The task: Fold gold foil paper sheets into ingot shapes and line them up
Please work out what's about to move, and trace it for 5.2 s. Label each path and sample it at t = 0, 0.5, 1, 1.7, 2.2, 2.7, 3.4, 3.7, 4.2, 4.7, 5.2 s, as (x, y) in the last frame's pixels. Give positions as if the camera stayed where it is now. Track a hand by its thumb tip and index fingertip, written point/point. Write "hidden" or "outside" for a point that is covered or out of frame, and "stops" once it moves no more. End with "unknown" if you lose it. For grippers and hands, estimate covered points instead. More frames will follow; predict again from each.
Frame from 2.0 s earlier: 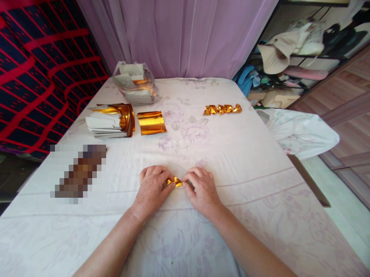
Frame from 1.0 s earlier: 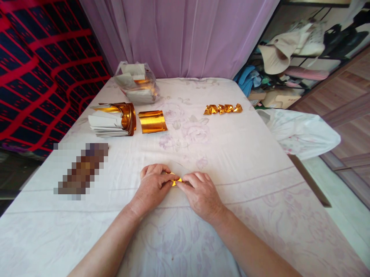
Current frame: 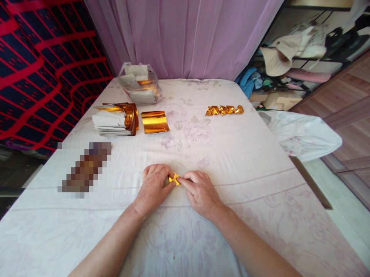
folded gold foil paper sheet: (175, 178) (175, 179) (176, 179) (177, 178) (177, 179) (176, 179) (182, 181) (181, 183) (182, 181) (182, 178) (181, 177)
left hand: (174, 180)/(172, 180) (172, 181)/(172, 180) (173, 180)/(172, 180) (173, 181)/(172, 181) (170, 184)/(176, 180) (171, 182)/(176, 174) (181, 188)/(179, 180) (177, 183)/(179, 182) (177, 182)/(176, 183) (176, 177)/(173, 178) (176, 177)/(173, 177)
right hand: (186, 186)/(175, 181) (190, 186)/(179, 176) (192, 186)/(181, 183) (190, 191)/(180, 185) (187, 187)/(184, 186) (187, 186)/(182, 181) (189, 180)/(186, 180) (189, 183)/(184, 181) (190, 182)/(187, 186) (190, 178)/(191, 181) (190, 177)/(189, 180)

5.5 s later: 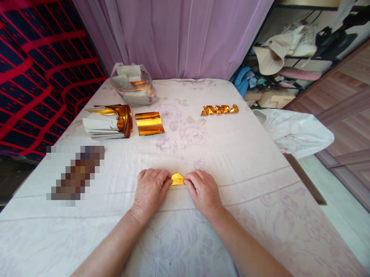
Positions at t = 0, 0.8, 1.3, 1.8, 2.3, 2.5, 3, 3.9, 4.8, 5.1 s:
left hand: (171, 178)/(169, 180) (171, 181)/(176, 176) (168, 180)/(177, 177) (167, 181)/(172, 178) (163, 185)/(168, 180) (162, 186)/(168, 182) (164, 184)/(166, 179) (168, 191)/(171, 180) (170, 189)/(174, 183) (171, 188)/(175, 183)
right hand: (187, 179)/(185, 182) (189, 182)/(187, 183) (194, 181)/(188, 181) (182, 185)/(179, 183) (184, 187)/(178, 181) (184, 187)/(178, 182) (183, 189)/(181, 187) (185, 190)/(180, 186) (188, 190)/(180, 185) (188, 189)/(184, 182)

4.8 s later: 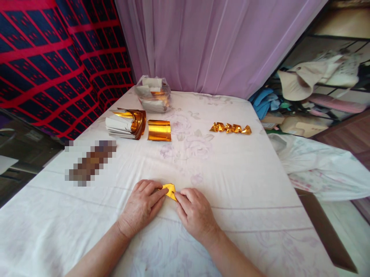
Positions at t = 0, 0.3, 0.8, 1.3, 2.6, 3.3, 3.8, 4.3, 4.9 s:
left hand: (163, 196)/(169, 191) (164, 195)/(169, 191) (165, 197)/(169, 191) (165, 198)/(171, 189) (162, 198)/(168, 190) (165, 199)/(169, 189) (160, 197)/(170, 190) (159, 203)/(165, 195) (164, 203)/(167, 199)
right hand: (180, 202)/(173, 195) (180, 201)/(178, 193) (179, 199)/(176, 193) (178, 208)/(173, 207) (175, 207)/(169, 195) (186, 199)/(181, 195) (181, 204)/(177, 203) (182, 206)/(171, 197) (179, 202)/(174, 201)

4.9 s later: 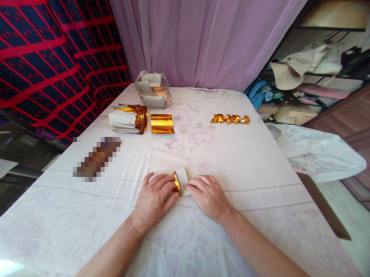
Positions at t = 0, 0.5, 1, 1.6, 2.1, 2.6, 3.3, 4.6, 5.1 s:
right hand: (190, 188)/(184, 188) (185, 194)/(184, 195) (186, 189)/(187, 193) (184, 187)/(187, 191) (183, 188)/(187, 191) (183, 187)/(187, 190) (182, 187)/(186, 190) (188, 187)/(188, 186) (200, 182)/(189, 177)

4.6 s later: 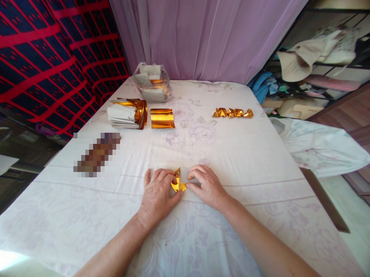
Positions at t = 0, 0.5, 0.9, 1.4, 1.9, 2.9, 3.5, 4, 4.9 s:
folded gold foil paper sheet: (177, 182) (178, 181) (182, 181) (181, 178) (179, 176) stops
left hand: (179, 189)/(177, 185) (175, 190)/(178, 185) (172, 187)/(179, 183) (169, 178)/(176, 176) (182, 191)/(182, 180) (178, 184)/(178, 185) (178, 183)/(178, 183) (178, 182)/(178, 183) (178, 182)/(182, 181)
right hand: (188, 182)/(188, 181) (201, 178)/(190, 172) (197, 176)/(187, 173) (200, 179)/(187, 176) (196, 180)/(186, 178) (188, 183)/(186, 182) (192, 182)/(190, 183) (189, 179)/(190, 183) (188, 181)/(188, 182)

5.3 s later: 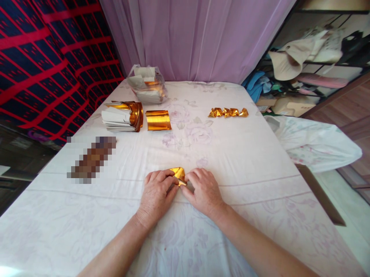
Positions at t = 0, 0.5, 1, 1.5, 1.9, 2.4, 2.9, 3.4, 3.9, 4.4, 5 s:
left hand: (176, 186)/(179, 183) (174, 185)/(179, 184) (177, 185)/(179, 183) (174, 185)/(178, 183) (166, 189)/(175, 182) (162, 180)/(169, 178) (166, 186)/(170, 181) (171, 191)/(171, 183) (171, 187)/(171, 181) (169, 184)/(171, 181) (168, 180)/(167, 181)
right hand: (184, 185)/(186, 184) (188, 183)/(186, 183) (184, 183)/(186, 183) (185, 183)/(186, 183) (185, 183)/(182, 182) (185, 182)/(180, 181) (183, 186)/(179, 183) (183, 189)/(178, 184) (185, 190)/(179, 184) (186, 184)/(181, 183) (187, 178)/(186, 181)

